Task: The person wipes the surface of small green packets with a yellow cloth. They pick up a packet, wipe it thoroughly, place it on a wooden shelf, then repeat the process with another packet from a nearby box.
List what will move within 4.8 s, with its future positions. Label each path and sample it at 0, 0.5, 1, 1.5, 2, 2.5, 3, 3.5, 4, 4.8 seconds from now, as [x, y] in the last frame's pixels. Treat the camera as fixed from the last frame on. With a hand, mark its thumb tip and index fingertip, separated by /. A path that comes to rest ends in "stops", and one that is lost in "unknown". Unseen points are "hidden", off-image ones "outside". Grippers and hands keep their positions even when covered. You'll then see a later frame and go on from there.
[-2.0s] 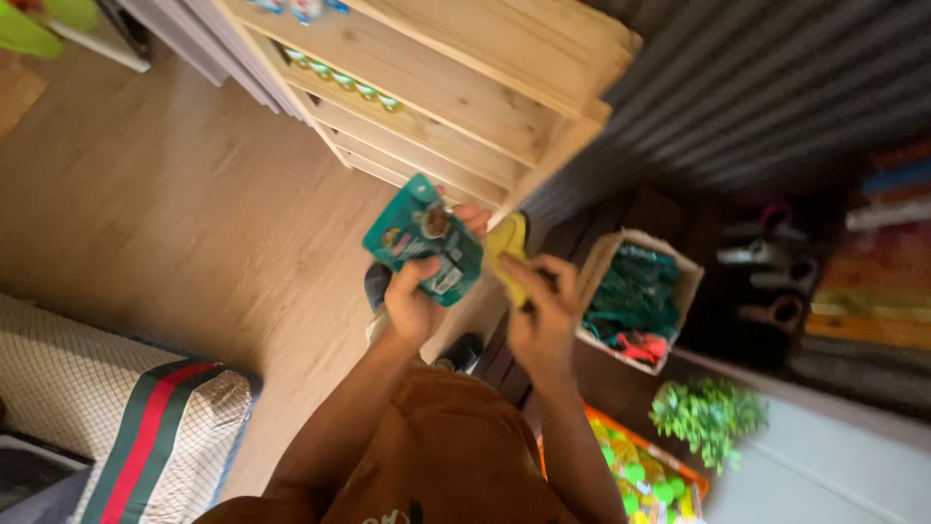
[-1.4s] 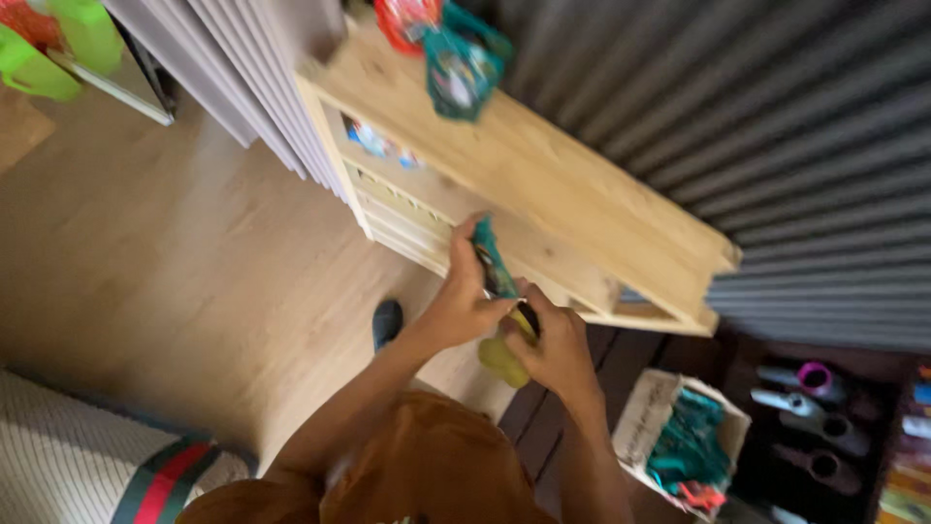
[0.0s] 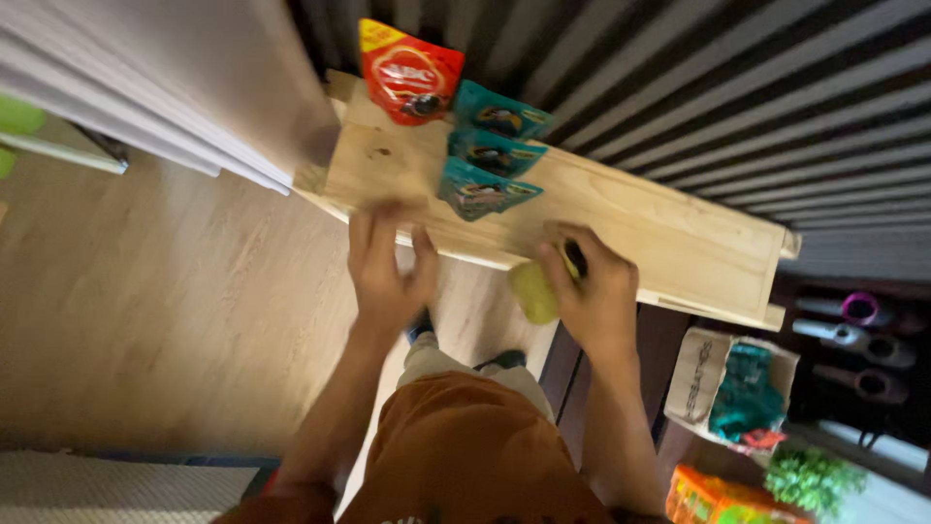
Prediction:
yellow cloth: [535, 288] [594, 391] [668, 472] [677, 517] [692, 485] [732, 491] [830, 523] [840, 519] outside outside
green sauce packet: hidden hidden hidden hidden hidden [709, 369] [713, 457] [734, 473] [740, 474] [773, 477]
left hand: [432, 234]/[431, 218] [652, 485]/[675, 481] [754, 492]/[751, 480] [709, 493]/[711, 476] [706, 390]/[720, 379] [699, 373]/[693, 369] [709, 465]/[724, 449] [715, 476]/[742, 468] [730, 478]/[749, 469] [756, 501]/[778, 498]
right hand: [545, 248]/[553, 228] [622, 364]/[621, 358] [698, 483]/[686, 475] outside/[689, 513] [705, 498]/[702, 484] [749, 504]/[746, 485] outside outside outside outside

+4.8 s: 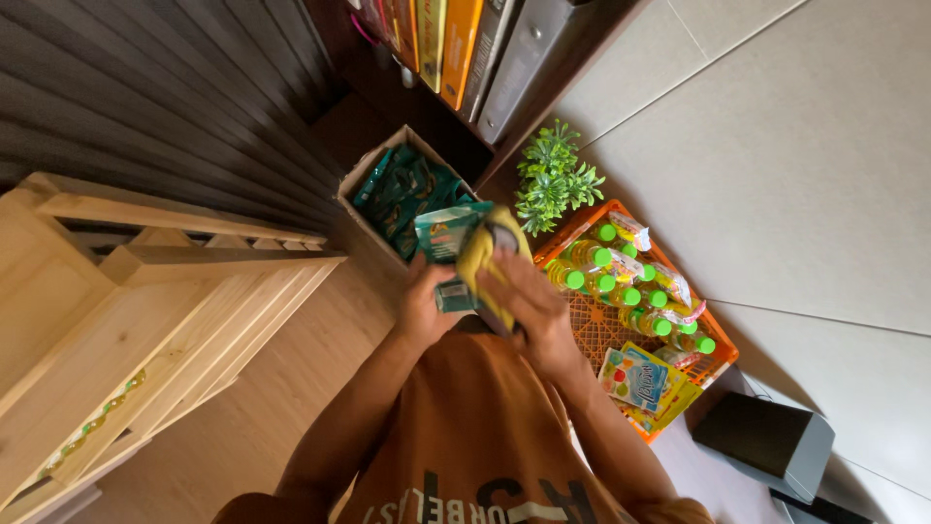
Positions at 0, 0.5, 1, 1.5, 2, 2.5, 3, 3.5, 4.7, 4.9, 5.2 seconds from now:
yellow cloth: [487, 258] [493, 277] [510, 250] [506, 240] [511, 242] [516, 267] [490, 291] [514, 245] [517, 263] [515, 276] [523, 234]
green sauce packet: [448, 250] [459, 245] [475, 306] [480, 311] [480, 308] [469, 260] [473, 252] [482, 292] [483, 253] [491, 242] [484, 289]
left hand: [471, 279]/[468, 260] [443, 245]/[470, 233] [447, 250]/[492, 240] [443, 253]/[475, 232] [445, 241]/[492, 225] [426, 226]/[474, 211] [444, 239]/[482, 228] [464, 253]/[493, 247] [450, 223]/[490, 198] [456, 220]/[496, 195] [457, 222]/[509, 215]
right hand: [498, 305]/[484, 271] [511, 334]/[492, 305] [507, 307]/[489, 272] [507, 305]/[490, 255] [514, 306]/[491, 259] [541, 308]/[524, 276] [515, 335]/[478, 304] [528, 293]/[505, 251] [513, 316]/[507, 280] [527, 328]/[498, 300] [524, 300]/[494, 266]

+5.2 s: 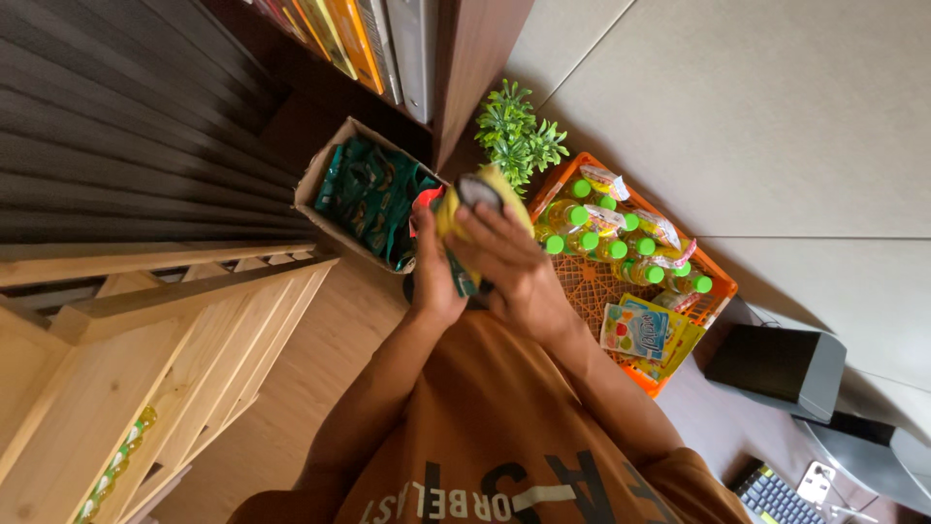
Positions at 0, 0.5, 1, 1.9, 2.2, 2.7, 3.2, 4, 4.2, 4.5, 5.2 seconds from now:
yellow cloth: [479, 205] [462, 215] [474, 248] [483, 242] [491, 192] [475, 203] [477, 257] [471, 243] [476, 203] [476, 253] [491, 240]
green sauce packet: [458, 269] [438, 257] [440, 212] [442, 222] [468, 248] [445, 240] [431, 228] [449, 229] [471, 279] [455, 236] [455, 239]
left hand: [415, 207]/[469, 189] [407, 211]/[454, 184] [414, 203]/[446, 190] [420, 205]/[451, 176] [443, 211]/[467, 198] [418, 210]/[453, 188] [395, 211]/[433, 180] [392, 222]/[471, 203] [411, 224]/[453, 197] [409, 216]/[474, 202] [439, 213]/[463, 192]
right hand: [495, 272]/[455, 244] [476, 276]/[443, 253] [480, 300]/[460, 277] [528, 293]/[476, 267] [529, 252]/[482, 215] [511, 253]/[468, 225] [497, 297]/[473, 277] [495, 300]/[449, 271] [496, 264]/[452, 231] [487, 315]/[458, 287] [513, 297]/[475, 264]

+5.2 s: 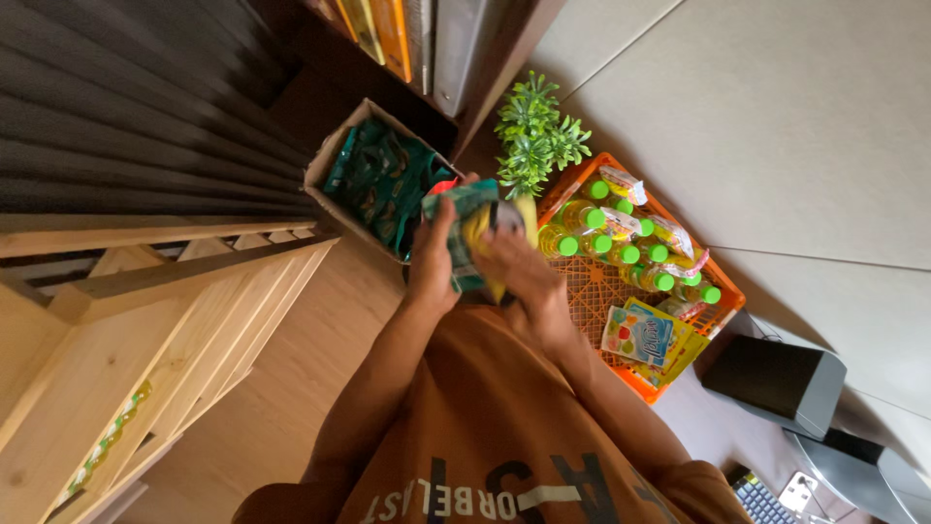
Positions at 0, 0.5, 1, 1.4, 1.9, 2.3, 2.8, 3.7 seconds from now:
yellow cloth: [498, 233] [508, 243] [526, 237] [516, 214] [554, 226] [497, 264] [522, 257] [515, 280]
green sauce packet: [460, 230] [467, 215] [445, 204] [453, 208] [458, 208] [455, 196] [458, 198] [450, 216]
left hand: [445, 202]/[470, 181] [438, 185]/[466, 162] [402, 184]/[442, 160] [427, 188]/[454, 164] [425, 189]/[457, 167] [425, 174]/[452, 150] [468, 196]/[461, 156] [475, 214]/[467, 184]
right hand: [518, 294]/[480, 258] [527, 294]/[498, 262] [543, 278]/[524, 243] [540, 256]/[518, 214] [564, 240]/[569, 209] [493, 279]/[502, 252] [516, 249]/[532, 220] [525, 249]/[514, 248]

